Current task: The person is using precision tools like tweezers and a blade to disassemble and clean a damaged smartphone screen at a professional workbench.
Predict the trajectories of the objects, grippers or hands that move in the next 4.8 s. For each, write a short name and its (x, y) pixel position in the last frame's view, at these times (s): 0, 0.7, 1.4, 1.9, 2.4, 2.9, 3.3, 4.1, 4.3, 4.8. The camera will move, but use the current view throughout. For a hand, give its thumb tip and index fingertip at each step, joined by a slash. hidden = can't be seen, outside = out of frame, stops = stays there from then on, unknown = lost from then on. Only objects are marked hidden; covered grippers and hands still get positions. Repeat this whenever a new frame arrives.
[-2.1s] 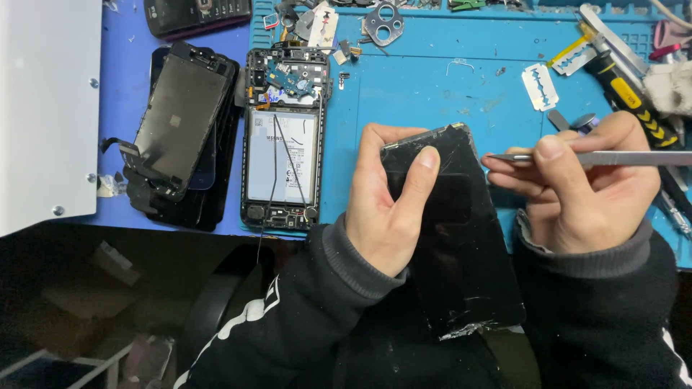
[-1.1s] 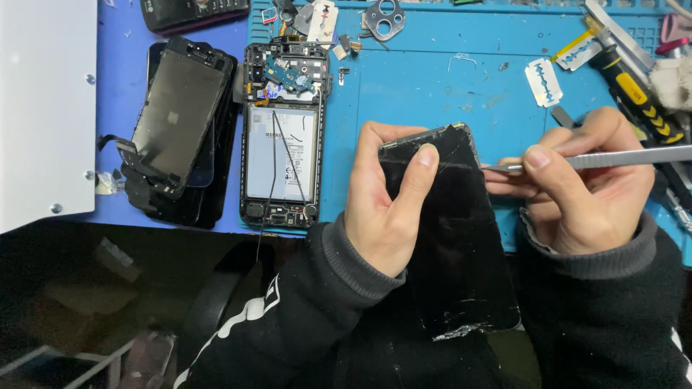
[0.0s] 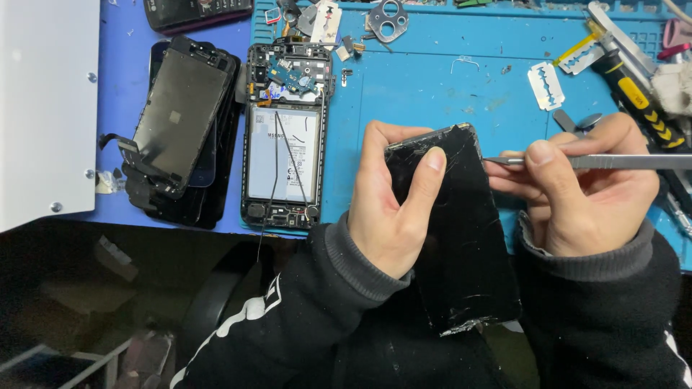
metal scalpel: (598, 162) (596, 168) (598, 159) (595, 157) (617, 162) (598, 160) (596, 161) (598, 161) (595, 160) (601, 163)
left hand: (441, 157)/(427, 141) (432, 154)/(423, 142) (436, 155)/(424, 140) (434, 156)/(422, 142) (425, 145)/(414, 137) (434, 153)/(423, 139) (429, 151)/(418, 137) (437, 156)/(423, 141) (437, 157)/(422, 140) (430, 149)/(417, 140)
right hand: (542, 139)/(572, 145) (538, 156)/(569, 170) (547, 140)/(571, 144) (535, 147)/(560, 165) (563, 145)/(592, 143) (539, 144)/(565, 154) (534, 155)/(563, 169) (539, 142)/(566, 144) (537, 145)/(565, 156) (542, 142)/(573, 149)

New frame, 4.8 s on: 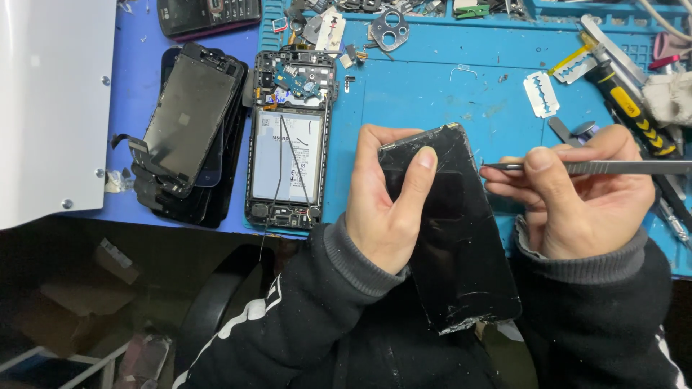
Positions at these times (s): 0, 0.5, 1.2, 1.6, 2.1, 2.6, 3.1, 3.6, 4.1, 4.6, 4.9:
cracked black phone screen: (451, 228) (454, 231) (447, 223) (450, 233) (452, 231) (453, 242) stops
left hand: (431, 152)/(418, 143) (442, 163)/(426, 147) (429, 154)/(415, 141) (436, 160)/(423, 146) (433, 156)/(422, 142) (434, 160)/(427, 146) (441, 166)/(433, 152) (442, 167)/(434, 152) (448, 171)/(436, 153) (449, 173)/(436, 155) (452, 176)/(438, 157)
right hand: (539, 147)/(568, 154) (538, 141)/(567, 145) (531, 157)/(560, 166) (531, 151)/(559, 162) (559, 144)/(583, 152) (532, 150)/(566, 155) (540, 152)/(567, 165) (538, 153)/(568, 170) (543, 146)/(576, 151) (543, 145)/(574, 152) (544, 143)/(569, 156)

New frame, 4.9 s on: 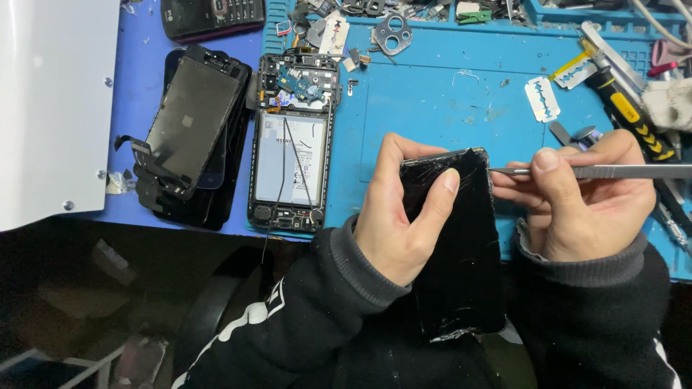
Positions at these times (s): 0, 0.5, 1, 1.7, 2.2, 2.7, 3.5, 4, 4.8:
cracked black phone screen: (455, 244) (455, 246) (458, 253) (467, 257) (465, 259) (463, 260) (454, 255) stops
metal scalpel: (601, 172) (602, 169) (611, 170) (618, 173) (615, 171) (613, 171) (606, 165) (601, 162) (598, 146)
right hand: (546, 148)/(572, 160) (542, 152)/(566, 165) (546, 155)/(565, 168) (552, 159)/(573, 164) (551, 162)/(577, 170) (552, 163)/(568, 169) (546, 156)/(564, 166) (553, 150)/(562, 168) (555, 148)/(560, 154)

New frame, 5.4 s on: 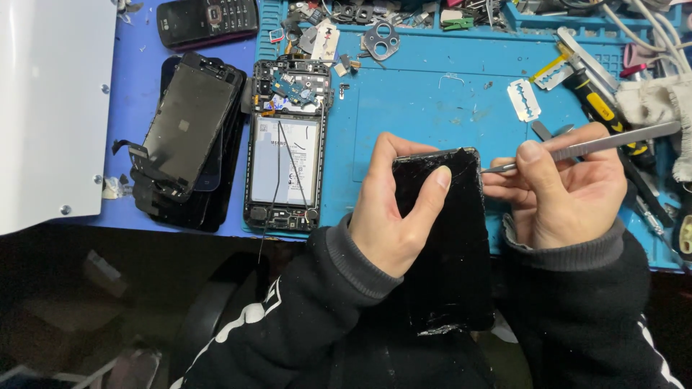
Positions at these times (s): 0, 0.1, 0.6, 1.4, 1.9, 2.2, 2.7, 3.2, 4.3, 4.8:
metal scalpel: (581, 149) (582, 149) (578, 151) (582, 164) (577, 166) (577, 164) (572, 167) (577, 167) (568, 186) (590, 181)
left hand: (447, 176)/(433, 159) (446, 175)/(432, 158) (445, 175)/(431, 159) (440, 168)/(427, 153) (435, 163)/(424, 150) (436, 165)/(426, 151) (437, 166)/(425, 153) (434, 164)/(422, 152) (422, 159)/(412, 147) (428, 165)/(419, 153)
right hand: (527, 144)/(545, 149) (529, 142)/(547, 148) (517, 152)/(538, 155) (529, 146)/(545, 162) (524, 155)/(548, 162) (526, 147)/(554, 149) (520, 152)/(551, 155) (526, 149)/(553, 152) (507, 170)/(540, 181) (544, 156)/(573, 162)

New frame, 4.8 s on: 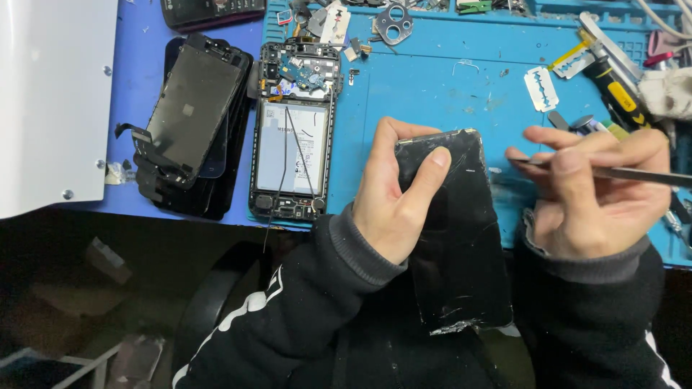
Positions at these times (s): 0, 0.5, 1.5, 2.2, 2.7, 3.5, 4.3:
metal scalpel: (616, 173) (601, 161) (594, 152) stops
left hand: (443, 153)/(434, 140) (448, 152)/(438, 138) (460, 161)/(444, 151) (463, 163)/(451, 153) (464, 164)/(453, 152) (449, 154)/(437, 141) (443, 153)/(433, 140)
right hand: (568, 146)/(600, 152) (530, 154)/(565, 167) (550, 136)/(570, 151) (540, 150)/(563, 155) (535, 157)/(563, 166) (539, 138)/(563, 146) (538, 147)/(567, 153)

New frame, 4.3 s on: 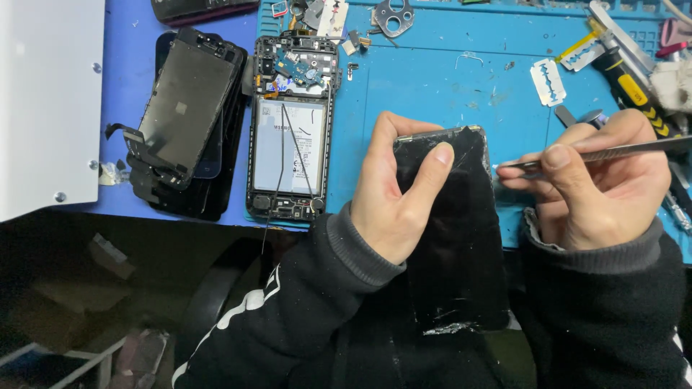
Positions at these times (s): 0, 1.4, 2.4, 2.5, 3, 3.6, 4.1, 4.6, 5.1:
metal scalpel: (605, 153) (601, 157) (606, 156) (605, 155) (599, 159) (630, 198) (556, 239) (638, 200) (609, 182)
left hand: (447, 152)/(436, 138) (451, 154)/(437, 139) (458, 162)/(443, 148) (457, 161)/(444, 143) (452, 156)/(438, 139) (437, 144)/(426, 129) (438, 146)/(425, 130) (440, 151)/(427, 133) (450, 158)/(438, 138)
right hand: (548, 145)/(579, 150) (545, 150)/(577, 156) (555, 138)/(583, 147) (555, 142)/(582, 146) (544, 156)/(571, 158) (559, 154)/(595, 161) (511, 195)/(533, 189) (567, 170)/(601, 187) (556, 159)/(570, 165)

